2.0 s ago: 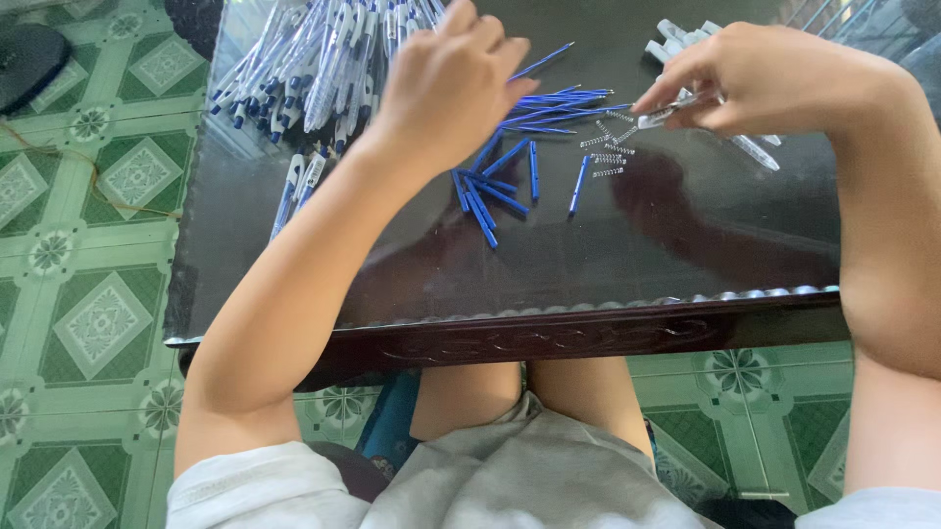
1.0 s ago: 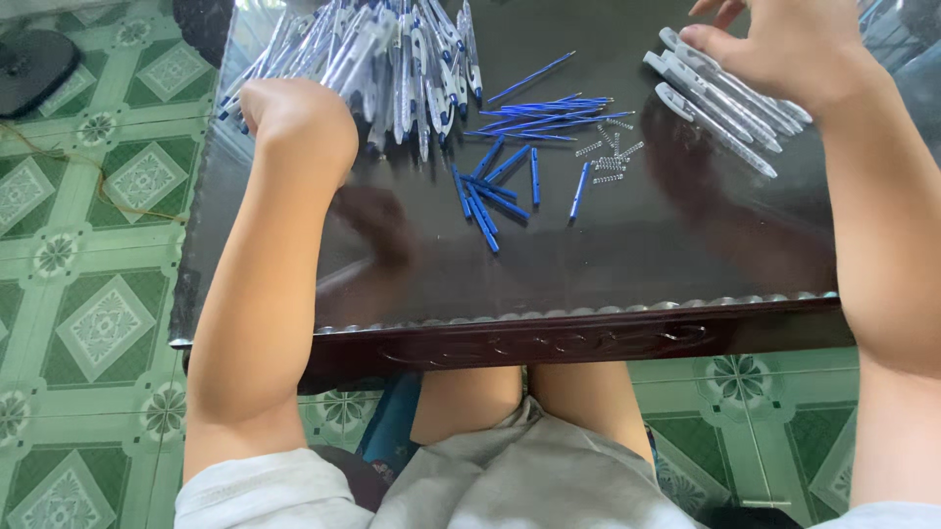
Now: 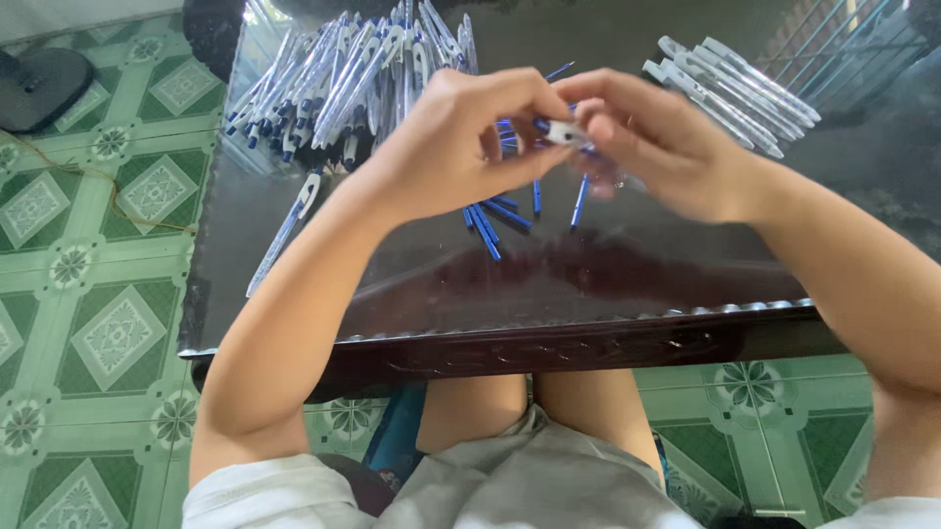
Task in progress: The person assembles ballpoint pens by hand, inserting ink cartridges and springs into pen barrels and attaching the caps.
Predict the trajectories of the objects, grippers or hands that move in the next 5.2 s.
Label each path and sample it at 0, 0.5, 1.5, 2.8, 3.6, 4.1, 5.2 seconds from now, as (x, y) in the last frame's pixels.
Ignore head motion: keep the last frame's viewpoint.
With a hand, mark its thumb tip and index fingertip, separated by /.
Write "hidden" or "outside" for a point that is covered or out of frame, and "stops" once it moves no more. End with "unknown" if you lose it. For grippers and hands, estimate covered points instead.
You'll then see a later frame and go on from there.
clear ballpoint pen with white clip: (585, 144) (612, 131) (606, 127) (676, 105) (703, 64) hidden hidden
clear ballpoint pen with white clip: (284, 235) (284, 235) (284, 235) (284, 235) (304, 200) (425, 198) (596, 129)
left hand: (561, 148)/(559, 130) (529, 103)/(515, 142) (546, 129)/(504, 143) (515, 102)/(491, 115) (331, 223)/(279, 196) (420, 198)/(383, 215) (549, 132)/(510, 142)
right hand: (591, 127)/(543, 114) (582, 139)/(576, 131) (620, 124)/(561, 118) (686, 114)/(638, 113) (667, 65)/(684, 16) (602, 82)/(590, 30) (589, 138)/(560, 127)

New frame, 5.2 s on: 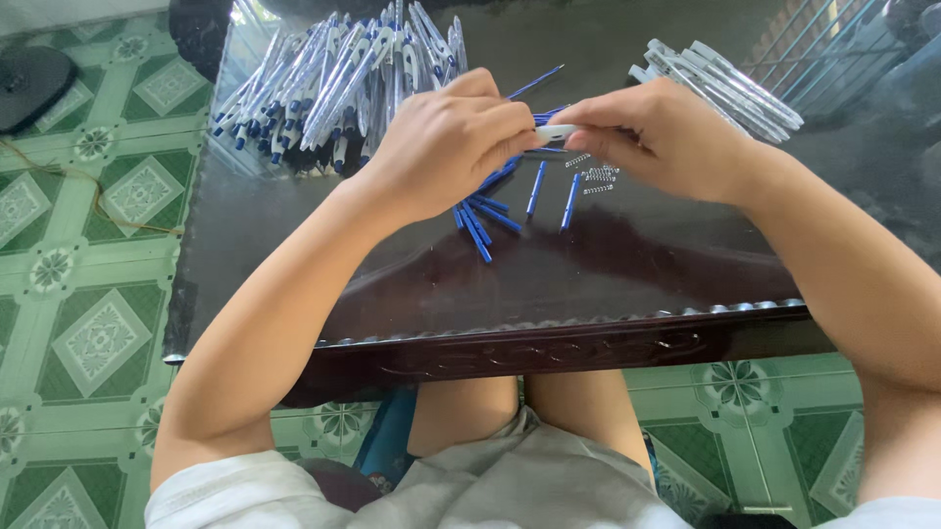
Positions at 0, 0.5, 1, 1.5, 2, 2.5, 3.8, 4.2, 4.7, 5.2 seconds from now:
clear ballpoint pen with white clip: (581, 134) (617, 92) (621, 121) (666, 125) (696, 65) hidden hidden hidden hidden hidden
clear ballpoint pen with white clip: hidden hidden hidden hidden hidden hidden (476, 147) (569, 148) (580, 141) (642, 83)
thin blue ink refill: hidden (560, 99) (557, 127) hidden hidden hidden hidden hidden hidden hidden
left hand: (536, 137)/(498, 146) (462, 158)/(442, 167) (516, 125)/(508, 130) (475, 93)/(459, 53) (354, 90)/(345, 59) (355, 59)/(362, 82) (487, 171)/(481, 154) (546, 158)/(550, 119) (543, 161)/(491, 166) (476, 173)/(455, 174)
right hand: (575, 143)/(548, 131) (620, 97)/(578, 93) (606, 132)/(572, 126) (660, 139)/(644, 136) (675, 60)/(687, 49) (643, 41)/(645, 34) (574, 141)/(539, 90) (572, 131)/(540, 126) (562, 158)/(554, 149) (627, 96)/(594, 93)

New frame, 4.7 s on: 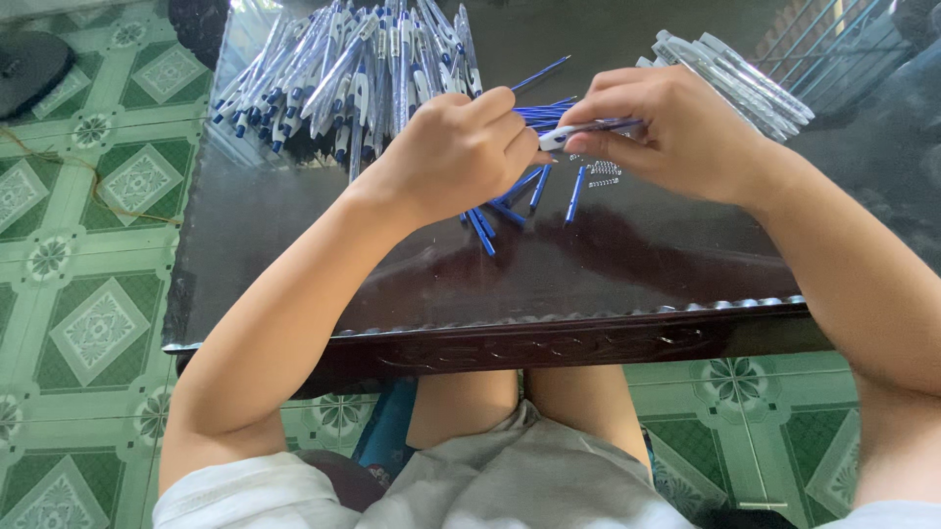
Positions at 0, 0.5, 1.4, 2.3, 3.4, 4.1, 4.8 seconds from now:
clear ballpoint pen with white clip: (591, 129) (655, 71) (686, 124) hidden hidden hidden hidden
clear ballpoint pen with white clip: hidden hidden hidden hidden (587, 97) (578, 118) (635, 74)
left hand: (552, 149)/(499, 154) (483, 161)/(461, 162) (498, 88)/(472, 74) (388, 90)/(393, 122) (532, 94)/(514, 102) (527, 127)/(497, 127) (466, 160)/(449, 159)
right hand: (572, 146)/(563, 138) (639, 84)/(605, 81) (675, 138)/(651, 134) (655, 30)/(668, 25) (577, 99)/(579, 100) (588, 118)/(538, 112) (641, 76)/(602, 76)

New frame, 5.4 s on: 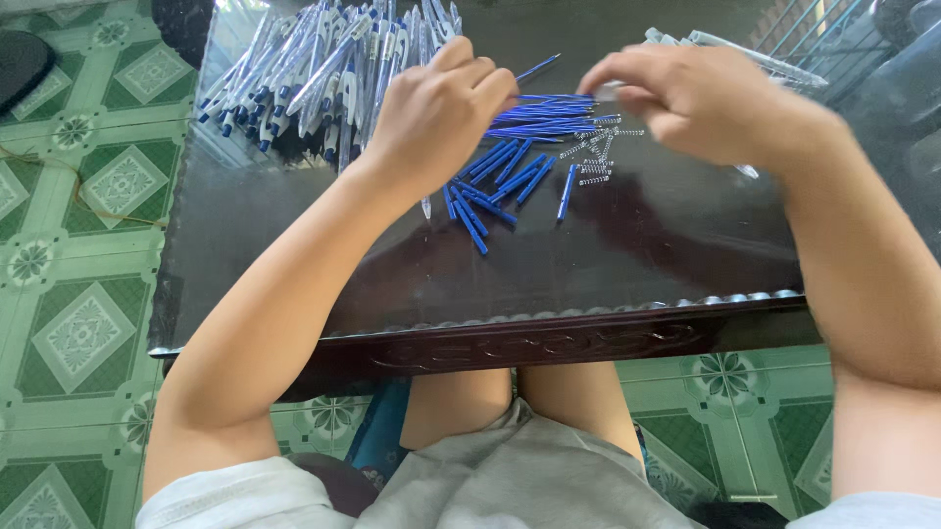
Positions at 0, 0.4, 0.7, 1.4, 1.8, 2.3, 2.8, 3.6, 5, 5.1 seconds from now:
clear ballpoint pen with white clip: (620, 91) (672, 107) (696, 47) hidden hidden hidden hidden hidden hidden hidden
clear ballpoint pen with white clip: (426, 204) (426, 204) (426, 194) (538, 79) (615, 68) (596, 113) (598, 109) (609, 113) (713, 50) (702, 57)
left hand: (504, 93)/(493, 102) (482, 86)/(444, 66) (441, 137)/(400, 149) (513, 120)/(481, 143) (572, 125)/(518, 109) (553, 123)/(508, 134) (532, 143)/(499, 141) (521, 114)/(527, 115) (369, 177)/(291, 176) (375, 177)/(316, 179)
right hand: (633, 100)/(590, 96) (697, 121)/(631, 126) (689, 57)/(681, 41) (583, 78)/(564, 87) (622, 70)/(584, 103) (584, 122)/(580, 120) (593, 125)/(540, 118) (646, 126)/(572, 105) (683, 56)/(692, 37) (677, 59)/(687, 42)

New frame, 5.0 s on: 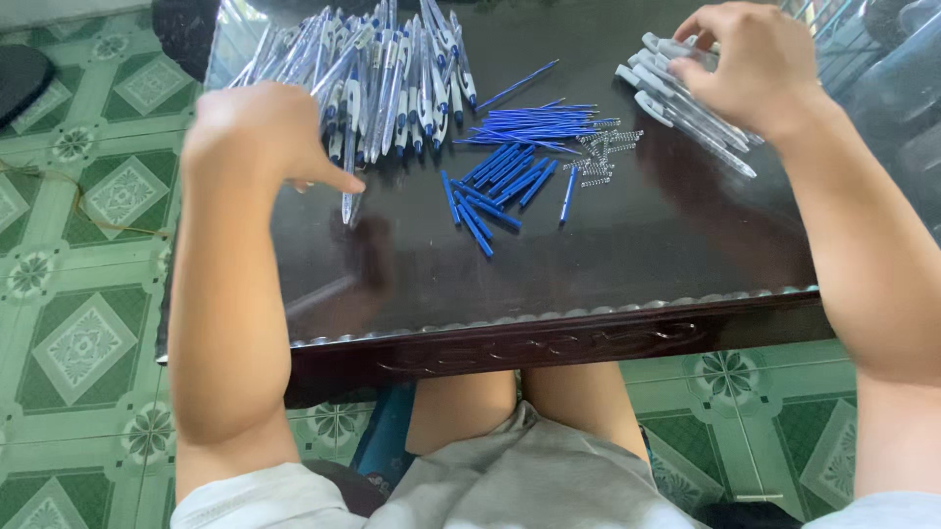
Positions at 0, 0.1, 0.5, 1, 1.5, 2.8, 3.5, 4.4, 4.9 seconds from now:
clear ballpoint pen with white clip: (350, 159) (348, 161) (304, 131) (643, 92) (593, 129) (620, 81) (661, 111) (703, 46) hidden
left hand: (364, 188)/(286, 188) (369, 187)/(311, 191) (304, 146)/(274, 181) (581, 186)/(529, 186) (550, 102)/(517, 137) (520, 208)/(470, 177) (474, 75)/(494, 101) (413, 56)/(370, 52) (384, 149)/(383, 131)
right hand: (671, 63)/(679, 44) (665, 66)/(675, 49) (651, 44)/(653, 47) (639, 98)/(605, 95) (591, 134)/(566, 122) (648, 108)/(573, 80) (651, 110)/(621, 129) (713, 62)/(693, 35) (671, 58)/(685, 35)

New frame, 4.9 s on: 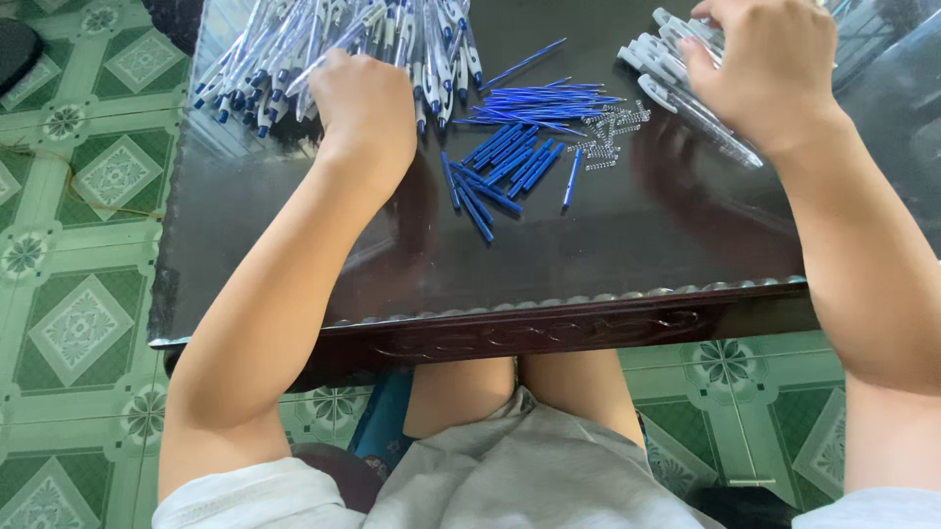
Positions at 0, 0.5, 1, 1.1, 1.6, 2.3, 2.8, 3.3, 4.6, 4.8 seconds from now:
clear ballpoint pen with white clip: (332, 53) (553, 34) (626, 109) (622, 114) (602, 147) (641, 73) (639, 105) (680, 114) hidden hidden
clear ballpoint pen with white clip: hidden hidden hidden hidden hidden hidden hidden hidden (361, 26) (575, 75)
thin blue ink refill: hidden hidden hidden hidden hidden (595, 67) (591, 117) hidden hidden hidden
left hand: (381, 133)/(380, 114) (513, 59)/(498, 86) (589, 107)/(568, 65) (574, 95)/(567, 96) (575, 135)/(546, 141) (486, 173)/(464, 173) (559, 101)/(549, 111) (503, 87)/(477, 68) (428, 53)/(413, 81) (514, 87)/(512, 114)
right hand: (684, 40)/(700, 15) (653, 38)/(622, 38) (626, 100)/(595, 139) (618, 112)/(596, 139) (602, 152)/(584, 153) (653, 75)/(605, 64) (652, 120)/(602, 115) (663, 129)/(651, 118) (674, 33)/(712, 8) (602, 115)/(596, 30)

